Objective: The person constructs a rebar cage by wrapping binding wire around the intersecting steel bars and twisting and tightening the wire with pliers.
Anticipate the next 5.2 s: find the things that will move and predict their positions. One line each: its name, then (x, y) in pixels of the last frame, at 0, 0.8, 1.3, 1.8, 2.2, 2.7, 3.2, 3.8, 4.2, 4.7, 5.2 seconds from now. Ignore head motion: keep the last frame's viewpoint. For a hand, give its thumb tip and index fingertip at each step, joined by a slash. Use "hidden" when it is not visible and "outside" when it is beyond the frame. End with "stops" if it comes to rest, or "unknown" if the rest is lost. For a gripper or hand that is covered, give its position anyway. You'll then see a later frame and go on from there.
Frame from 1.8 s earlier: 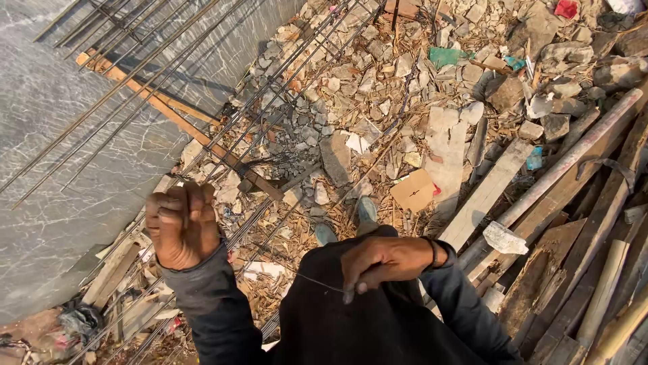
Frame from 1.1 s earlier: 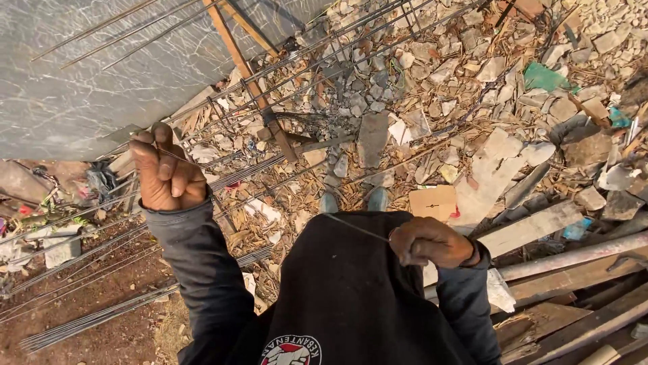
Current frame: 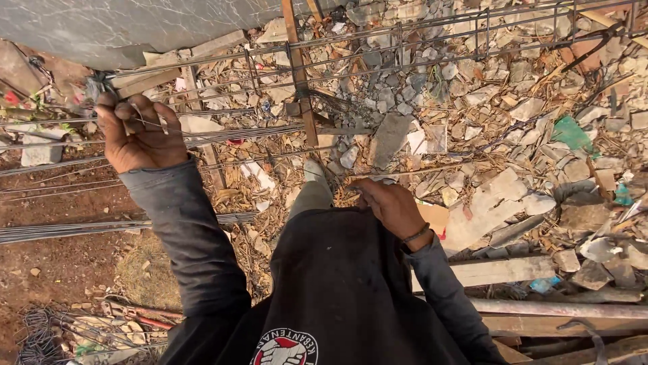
thin binding wire piece: (248, 157) (336, 162) (345, 138) (358, 136) (363, 126) (354, 116) (351, 113) (352, 117) (355, 111) (353, 109) (350, 108)
left hand: (92, 119)/(106, 114) (336, 163)/(339, 158) (346, 139)/(345, 135) (356, 141)/(356, 139) (360, 130)/(359, 125) (359, 121)/(357, 118) stops
right hand: (362, 196)/(353, 185) (415, 82)/(416, 80) (374, 89)/(373, 83) (368, 98)/(379, 95) (366, 106)/(377, 102) (354, 108)/(349, 97) (351, 108)/(343, 99) (349, 103)/(351, 107) (359, 102)/(360, 99) (350, 101)/(350, 96) (339, 96)/(342, 95)

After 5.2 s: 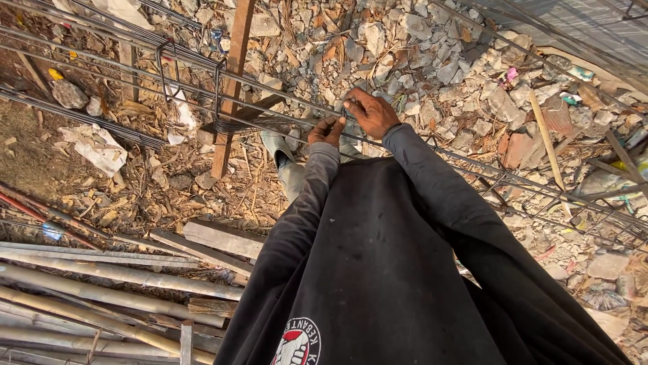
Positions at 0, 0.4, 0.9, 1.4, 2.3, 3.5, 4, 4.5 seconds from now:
thin binding wire piece: (344, 113) (342, 114) (342, 115) (340, 117) (343, 128) (343, 123) stops
right hand: (345, 104)/(348, 101) (347, 102)/(348, 99) (349, 103)/(350, 101) (350, 102)/(353, 99) (360, 125)/(365, 122) (359, 130)/(362, 125) (353, 135)/(361, 118) (360, 123)/(357, 118)

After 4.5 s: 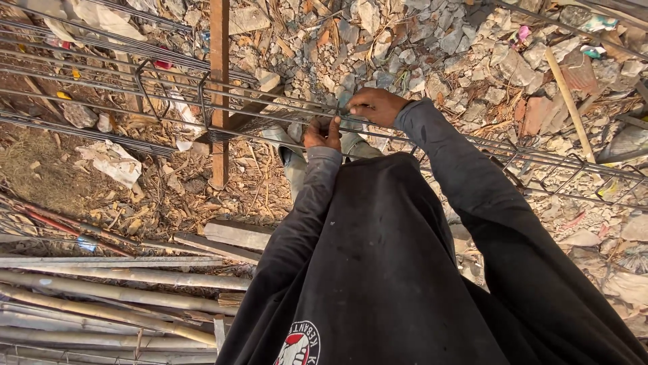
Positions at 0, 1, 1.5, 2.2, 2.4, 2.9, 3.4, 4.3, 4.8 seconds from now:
thin binding wire piece: (341, 113) (344, 107) (357, 78) (308, 98) (293, 104) stops
long-handled steel pliers: (505, 171) (505, 171) (505, 171) (505, 171) (505, 171) (505, 171) (505, 171) (642, 170) (352, 150)
left hand: (338, 117)/(333, 122) (335, 115)/(326, 109) (351, 76)/(354, 72) (401, 49)/(406, 10) (271, 99)/(251, 85) (325, 168)/(321, 155) (333, 143)/(331, 133) (305, 103)/(297, 98) (288, 108)/(281, 104)
right hand: (351, 113)/(349, 108) (349, 115)/(352, 105) (353, 111)/(351, 103) (355, 99)/(360, 90) (370, 94)/(372, 75) (409, 88)/(413, 85) (572, 185)/(591, 194) outside (352, 160)/(341, 144)

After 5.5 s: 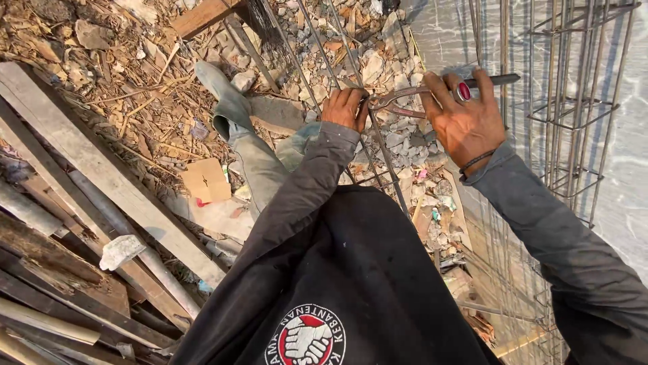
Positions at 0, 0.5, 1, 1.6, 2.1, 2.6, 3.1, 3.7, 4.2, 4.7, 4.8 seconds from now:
long-handled steel pliers: (430, 96) (423, 78) (421, 90) (420, 122) (419, 115) (411, 117) (425, 127) (431, 125) (435, 123) (436, 124) (434, 119)
left hand: (366, 102)/(363, 93) (375, 108)/(372, 99) (381, 116)/(381, 103) (381, 113)/(386, 106) (372, 112)/(376, 107) (379, 101)/(376, 92) (411, 107)/(423, 122) (397, 99)/(421, 111) (401, 90)/(412, 103) (393, 95)/(408, 106) (394, 98)/(409, 104)
right hand: (437, 114)/(427, 90) (437, 75)/(427, 76) (446, 91)/(433, 81) (422, 142)/(434, 131) (422, 123)/(423, 123) (412, 136)/(421, 130) (422, 145)/(432, 129) (443, 122)/(456, 137) (444, 142)/(449, 107) (454, 141)/(483, 132) (437, 150)/(441, 118)

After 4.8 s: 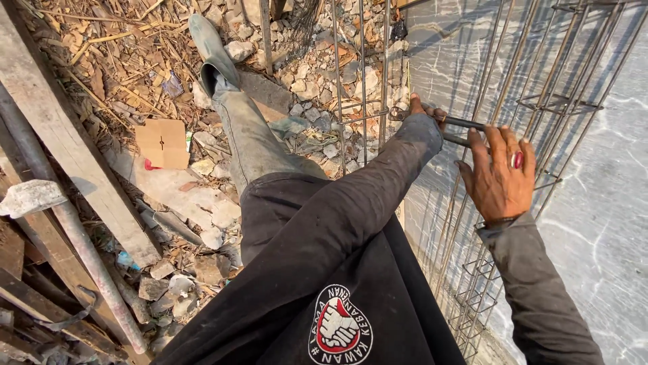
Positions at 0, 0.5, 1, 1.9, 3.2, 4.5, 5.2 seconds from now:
long-handled steel pliers: (461, 132) (454, 137) (449, 143) (451, 163) (427, 270) (405, 252) (462, 300)
rectangular steel stirrup: hidden hidden hidden hidden (394, 86) (394, 86) (402, 140)
left hand: (411, 98)/(425, 109) (415, 89)/(435, 96) (415, 96)/(428, 109) (461, 126)/(455, 127) outside outside outside
right hand: (463, 164)/(480, 134) (464, 120)/(462, 155) (453, 149)/(460, 152) (435, 182)/(430, 177) (412, 266)/(416, 270) (373, 233)/(379, 248) (409, 149)/(409, 154)

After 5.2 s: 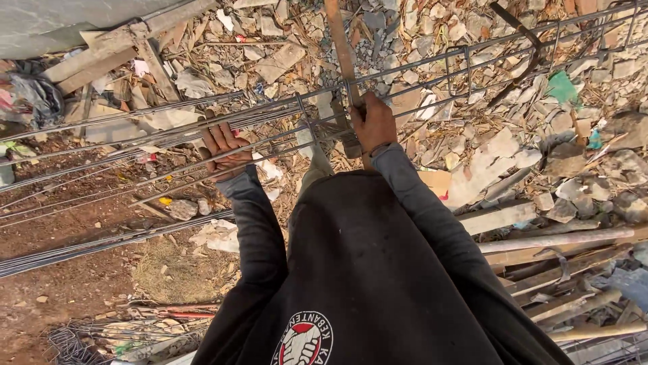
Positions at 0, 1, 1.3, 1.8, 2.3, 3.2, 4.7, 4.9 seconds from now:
thin binding wire piece: hidden hidden (236, 174) (277, 140) (379, 124) (401, 165) (601, 137) (531, 137)
rectangular steel stirrup: (352, 104) (365, 102) (373, 96) (337, 80) stops
left hand: (200, 149)/(200, 122) (211, 138)/(212, 116) (199, 157)/(207, 146) (251, 151)/(264, 157) (369, 145)/(369, 147) (373, 182)/(376, 174) (352, 104)/(351, 100) (363, 117)/(362, 110)
right hand: (352, 108)/(359, 104) (371, 101)/(377, 101) (382, 94)/(388, 91) (308, 150)/(298, 135) (394, 133)/(388, 135) (408, 161)/(397, 171) (601, 137)/(609, 117) (543, 143)/(534, 138)

